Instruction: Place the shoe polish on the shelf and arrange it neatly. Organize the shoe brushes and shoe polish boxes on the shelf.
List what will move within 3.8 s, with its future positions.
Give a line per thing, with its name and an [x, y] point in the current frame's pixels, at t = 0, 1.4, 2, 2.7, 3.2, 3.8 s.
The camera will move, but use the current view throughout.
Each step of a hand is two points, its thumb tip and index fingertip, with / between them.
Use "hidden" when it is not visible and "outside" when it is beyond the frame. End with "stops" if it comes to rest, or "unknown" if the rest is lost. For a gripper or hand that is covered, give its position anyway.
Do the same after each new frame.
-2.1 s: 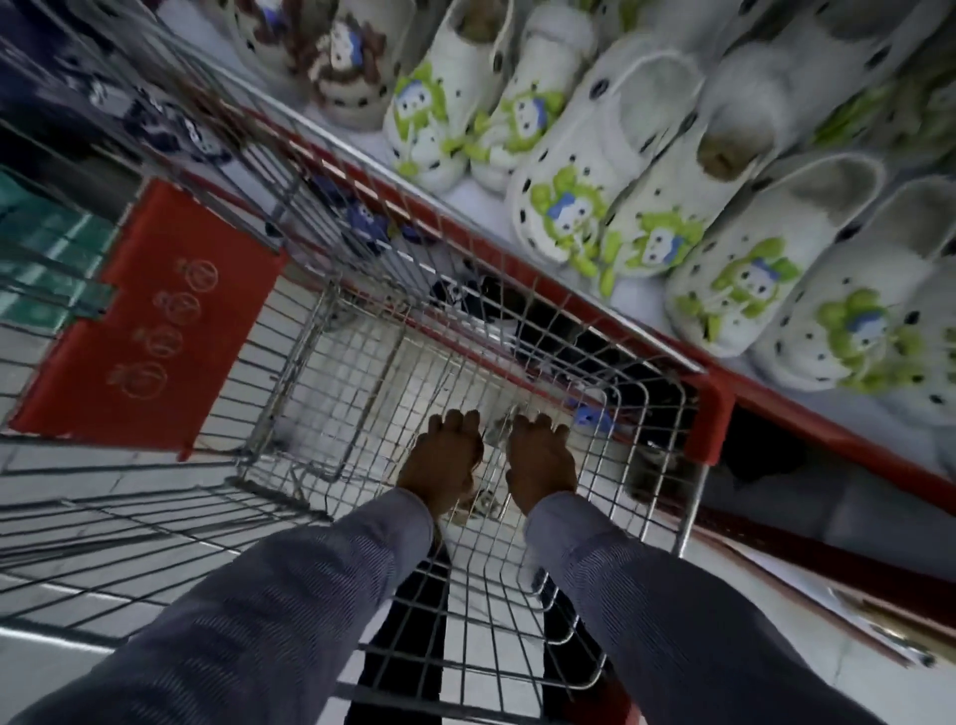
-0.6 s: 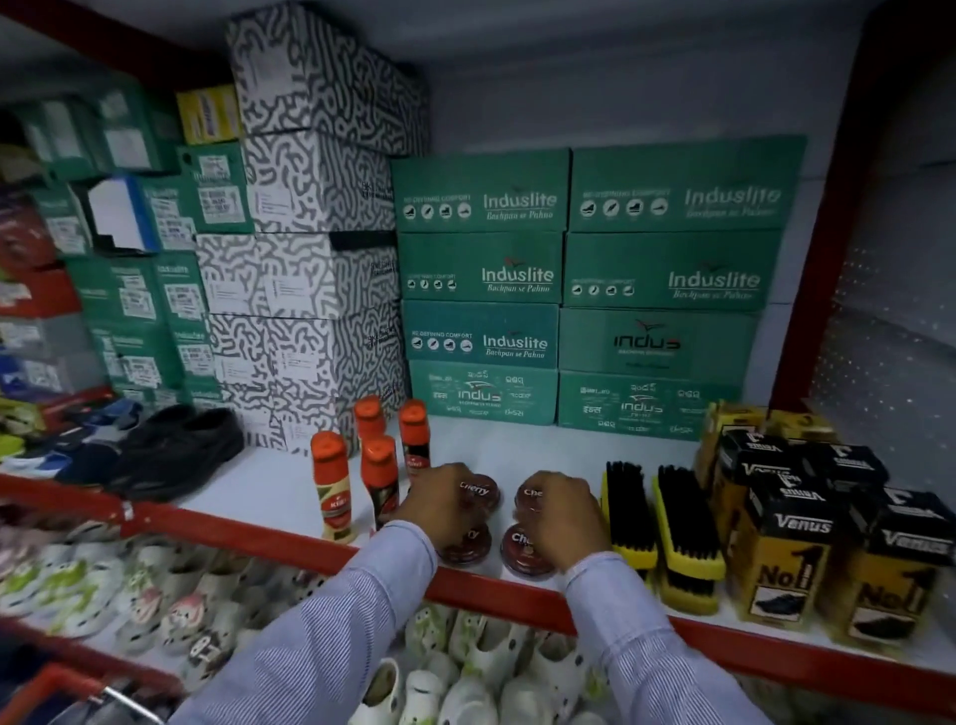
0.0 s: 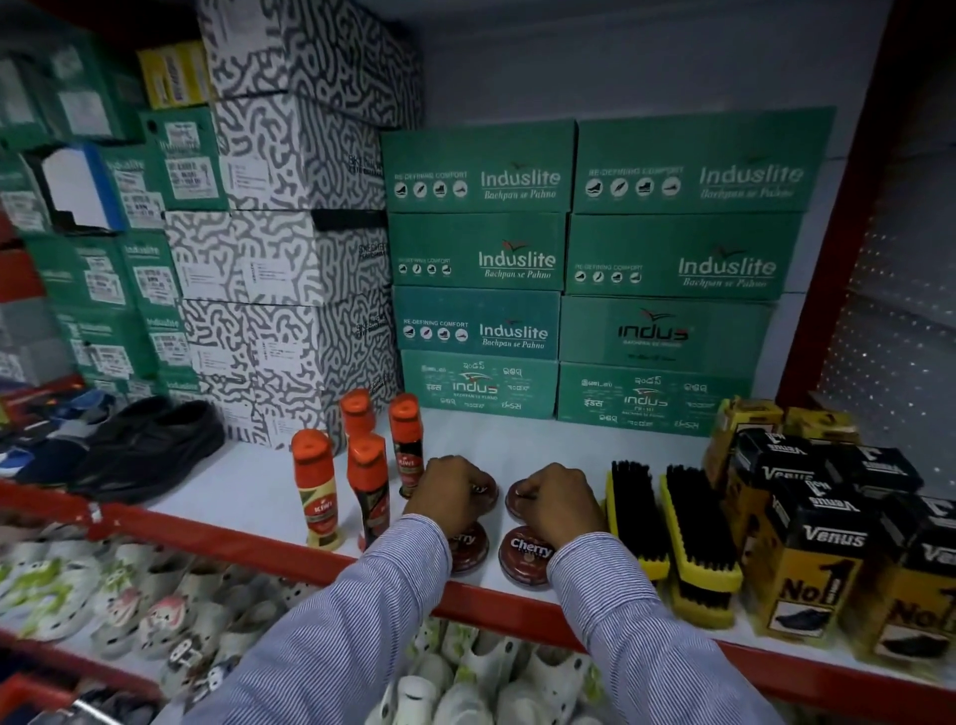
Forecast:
left hand: [493, 495]/[497, 490] [485, 553]/[483, 526] [483, 552]/[483, 527] [505, 535]/[512, 499] [630, 559]/[651, 518] [834, 533]/[832, 470]
right hand: [522, 505]/[510, 501] [512, 562]/[507, 544] [509, 565]/[503, 542] [564, 518]/[557, 476] [733, 577]/[684, 527] [925, 524]/[897, 465]

